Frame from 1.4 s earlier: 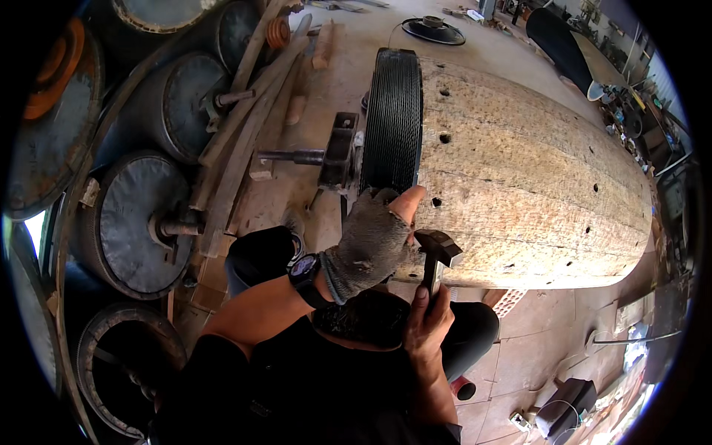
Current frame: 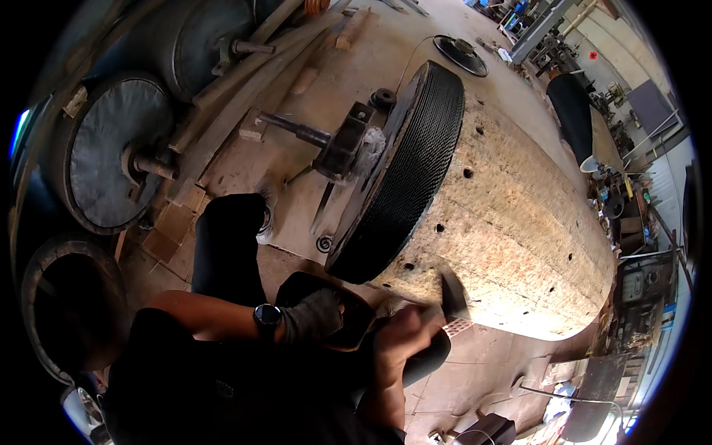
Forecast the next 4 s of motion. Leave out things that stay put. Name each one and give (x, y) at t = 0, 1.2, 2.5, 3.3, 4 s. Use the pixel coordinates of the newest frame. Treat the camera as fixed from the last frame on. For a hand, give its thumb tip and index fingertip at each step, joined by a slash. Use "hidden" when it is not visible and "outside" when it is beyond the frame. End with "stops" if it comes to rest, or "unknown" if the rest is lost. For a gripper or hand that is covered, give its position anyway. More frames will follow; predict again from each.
steel-headed hammer: (447, 303) (443, 305) (410, 297) (426, 317) (448, 342)
left hand: (342, 315)/(335, 312) (427, 180)/(439, 168) (392, 263)/(415, 230) (320, 331)/(320, 320) (327, 325)/(321, 320)
right hand: (408, 296)/(410, 300) (408, 313)/(409, 309) (387, 316)/(398, 313) (400, 329)/(392, 329) (408, 332)/(399, 330)

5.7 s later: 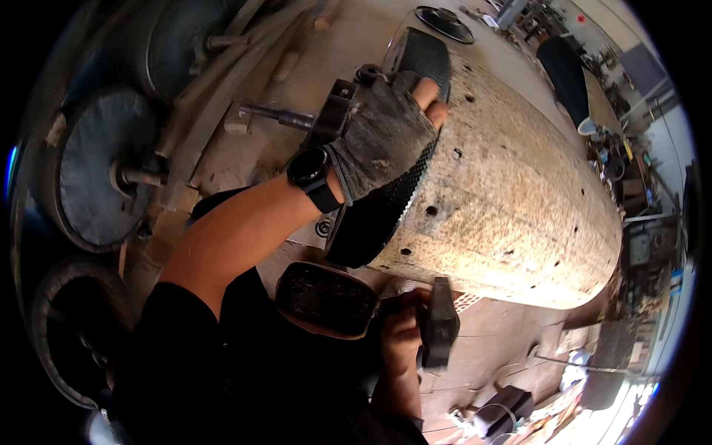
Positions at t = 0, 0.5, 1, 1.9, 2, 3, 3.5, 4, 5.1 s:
steel-headed hammer: (437, 323) (415, 263) (411, 263) (433, 300) (412, 263) (416, 259) (427, 296) (418, 263) (400, 282)
large wooden drum with black cord winding: (492, 184) (492, 191) (492, 191) (492, 191) (492, 191) (492, 191) (489, 183) (492, 185) (476, 200)
left hand: (425, 116)/(434, 106) (377, 239)/(407, 211) (393, 238)/(427, 201) (334, 313)/(331, 304) (335, 313)/(331, 305) (380, 248)/(378, 245) (423, 168)/(425, 165) (423, 163)/(434, 149) (371, 264)/(395, 246)
right hand: (405, 289)/(410, 284) (396, 291)/(406, 290) (393, 293)/(403, 291) (400, 299)/(404, 294) (396, 290)/(399, 289) (397, 296)/(402, 292) (402, 311)/(401, 306) (399, 291)/(398, 296) (383, 305)/(392, 305)

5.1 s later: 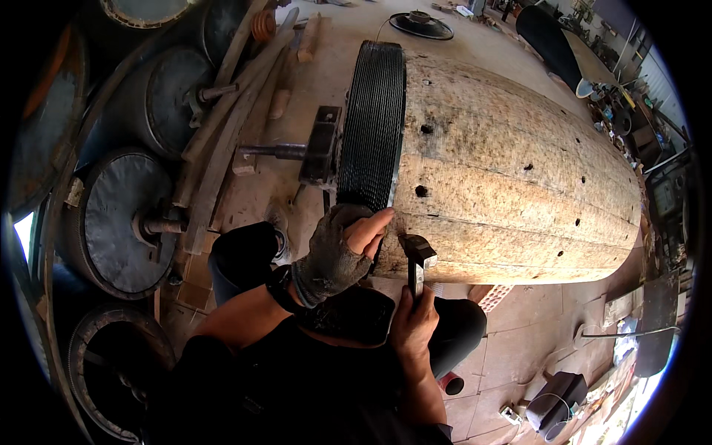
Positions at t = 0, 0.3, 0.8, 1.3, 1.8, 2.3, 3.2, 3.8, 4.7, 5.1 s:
steel-headed hammer: (418, 261) (418, 260) (415, 255) (429, 264) (432, 258) (463, 279) (438, 267) (429, 255) (426, 267) (422, 281)
left hand: (377, 239)/(393, 210) (377, 236)/(396, 200) (379, 237)/(396, 191) (387, 234)/(395, 186) (357, 325)/(362, 307) (364, 332)/(364, 323) (361, 334)/(365, 324) (398, 165)/(399, 153) (393, 137)/(401, 122) (378, 261)/(388, 236)
right hand: (405, 290)/(414, 288) (404, 291)/(414, 287) (404, 289)/(414, 281) (411, 293)/(421, 285) (420, 291)/(418, 292) (420, 290)/(421, 289) (422, 296)/(421, 296) (420, 289)/(424, 285) (412, 292)/(417, 293) (409, 306)/(415, 307)

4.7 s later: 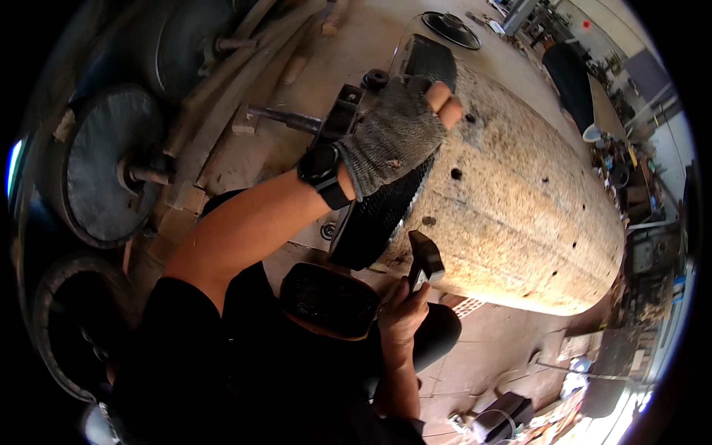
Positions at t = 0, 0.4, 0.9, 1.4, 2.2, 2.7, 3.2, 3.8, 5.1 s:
steel-headed hammer: (424, 263) (415, 276) (410, 271) (414, 269) (444, 328) (426, 273) (453, 315) (451, 330) (405, 285)
large wooden drum with black cord winding: (495, 187) (486, 204) stops
left hand: (438, 123)/(451, 112) (384, 246)/(407, 223) (387, 247)/(419, 219) (396, 245)/(421, 209) (343, 321)/(346, 307) (353, 336)/(343, 318) (345, 322)/(339, 317) (350, 316)/(352, 305) (393, 238)/(415, 226)
right hand: (405, 285)/(410, 288) (398, 299)/(403, 301) (393, 296)/(398, 298) (398, 298)/(407, 294) (405, 306)/(404, 304) (406, 300)/(399, 302) (406, 303)/(406, 303) (409, 316)/(404, 316) (386, 308)/(397, 307)

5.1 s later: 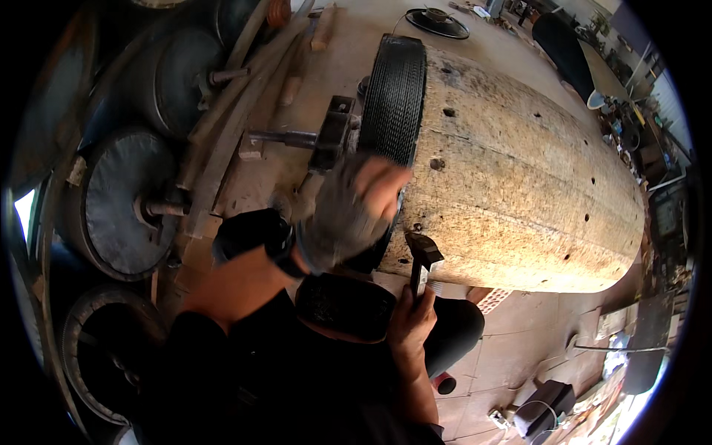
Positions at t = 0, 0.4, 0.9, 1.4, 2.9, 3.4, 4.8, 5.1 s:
steel-headed hammer: (423, 259) (417, 264) (418, 266) (448, 301) (432, 260) (471, 330) (420, 282) (416, 283)
large wooden drum with black cord winding: (501, 176) (501, 176) (501, 176) (501, 176) (494, 176) (492, 171) (489, 209) (489, 209)
left hand: (391, 195)/(408, 171) (378, 245)/(401, 211) (392, 242)/(411, 197) (381, 269)/(396, 233) (404, 182)/(417, 165) (406, 169)/(397, 171) (379, 271)/(398, 242) (388, 269)/(406, 237)
right hand: (405, 288)/(417, 284) (402, 295)/(411, 292) (405, 296)/(416, 288) (416, 305)/(422, 299) (424, 296)/(427, 295) (416, 301)/(424, 296) (406, 307)/(414, 305) (405, 308)/(412, 306)

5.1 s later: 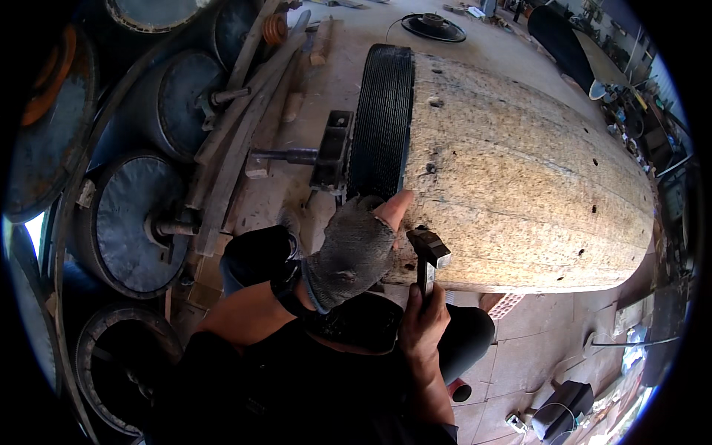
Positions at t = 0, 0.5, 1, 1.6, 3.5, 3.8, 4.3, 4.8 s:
steel-headed hammer: (428, 258) (437, 262) (463, 281) (462, 268) (442, 255) (445, 252) (427, 279) (422, 279)
large wooden drum with black cord winding: (500, 179) (500, 179) (500, 179) (500, 179) (480, 160) (487, 169) (495, 203) (495, 203)
left hand: (395, 236)/(411, 195) (403, 227)/(415, 180) (376, 270)/(389, 239) (370, 329)/(365, 322) (404, 165)/(409, 141) (411, 164)/(421, 144) (384, 263)/(399, 241) (387, 261)/(403, 227)
right hand: (418, 287)/(426, 286) (421, 289)/(432, 284) (434, 297)/(440, 294) (442, 299)/(438, 297) (425, 282)/(432, 286) (427, 288)/(434, 285) (413, 307)/(424, 303) (410, 309)/(418, 304)

